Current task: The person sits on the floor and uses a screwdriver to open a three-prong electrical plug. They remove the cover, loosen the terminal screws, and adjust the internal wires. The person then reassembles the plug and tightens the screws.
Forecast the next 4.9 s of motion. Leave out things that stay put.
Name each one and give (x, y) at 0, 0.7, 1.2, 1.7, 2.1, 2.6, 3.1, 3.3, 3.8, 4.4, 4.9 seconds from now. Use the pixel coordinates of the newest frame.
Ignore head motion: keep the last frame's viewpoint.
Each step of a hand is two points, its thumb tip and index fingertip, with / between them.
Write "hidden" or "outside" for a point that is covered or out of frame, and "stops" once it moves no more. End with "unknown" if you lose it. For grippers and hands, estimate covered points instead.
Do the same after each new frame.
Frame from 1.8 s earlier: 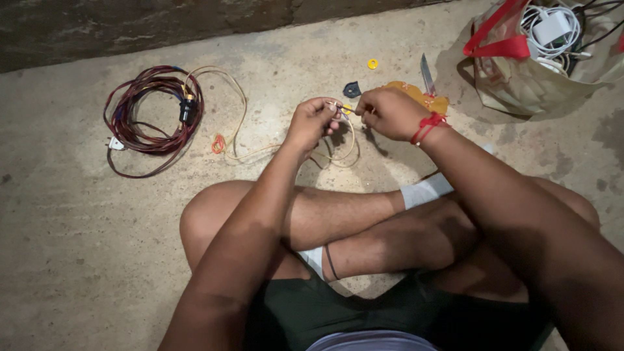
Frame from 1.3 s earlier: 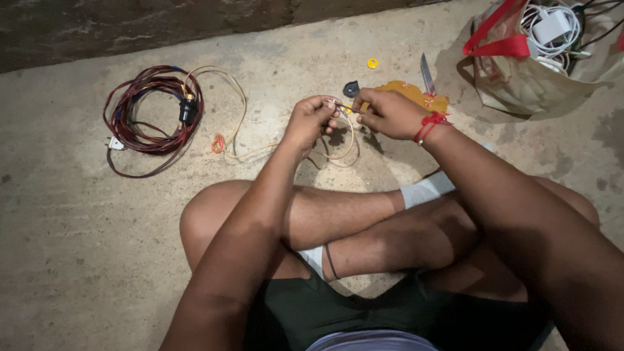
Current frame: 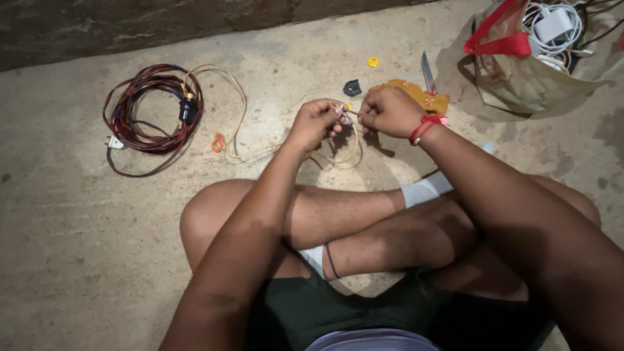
black-handled screwdriver: (357, 114) (387, 131) (408, 144) (408, 150) (406, 150) (412, 152) (415, 154) (415, 155) (399, 153) (399, 152) (392, 152)
right hand: (363, 117)/(365, 119) (358, 114)/(358, 121) (360, 120)/(363, 120) (357, 116)/(357, 119) (357, 117)/(358, 121) (359, 123)/(363, 122) (364, 124)/(366, 126) (361, 123)/(361, 131) (351, 126)/(350, 133) (352, 123)/(353, 129) (354, 120)/(355, 125)

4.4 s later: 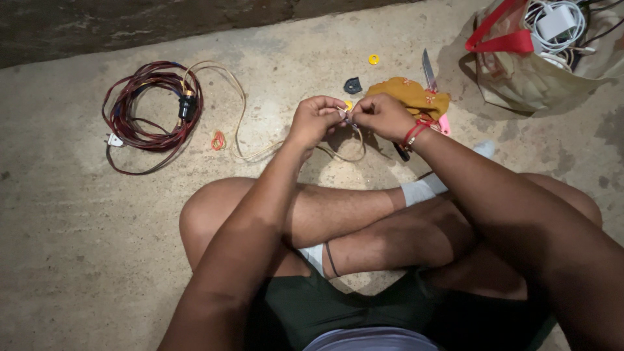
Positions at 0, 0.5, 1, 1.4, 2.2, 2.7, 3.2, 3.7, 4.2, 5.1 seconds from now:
white plug base with pins: (342, 113) (338, 111) (339, 109) (339, 108) (350, 117) (341, 107) (348, 108) (351, 114) (353, 116) (356, 107)
left hand: (341, 114)/(344, 107) (336, 107)/(336, 102) (336, 107)/(338, 102) (334, 104)/(340, 101) (344, 115)/(348, 112) (337, 103)/(340, 100) (340, 106)/(344, 102) (346, 111)/(349, 107) stops
right hand: (353, 119)/(354, 125) (355, 116)/(356, 121) (355, 114)/(358, 120) (361, 117)/(360, 108) (358, 117)/(362, 122) (368, 110)/(366, 113) (359, 105)/(355, 113) (357, 114)/(355, 124) (358, 114)/(362, 123) (365, 106)/(366, 118)

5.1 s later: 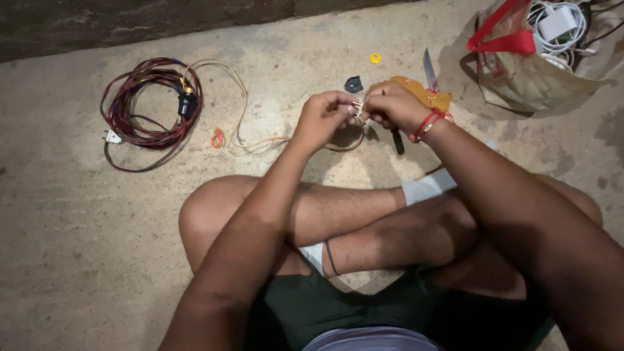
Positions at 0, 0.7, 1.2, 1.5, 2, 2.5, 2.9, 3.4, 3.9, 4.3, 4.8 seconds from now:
left hand: (351, 109)/(356, 104) (349, 109)/(353, 99) (352, 115)/(350, 117) (352, 118)/(353, 126) (353, 112)/(355, 106) (347, 99)/(349, 102) (347, 100)/(349, 106) (344, 98)/(347, 111) (346, 99)/(349, 107) (346, 101)/(343, 100) (343, 96)/(350, 103)
right hand: (366, 105)/(367, 117) (360, 110)/(360, 126) (365, 110)/(368, 123) (365, 113)/(369, 126) (365, 113)/(371, 128) (355, 106)/(358, 104) stops

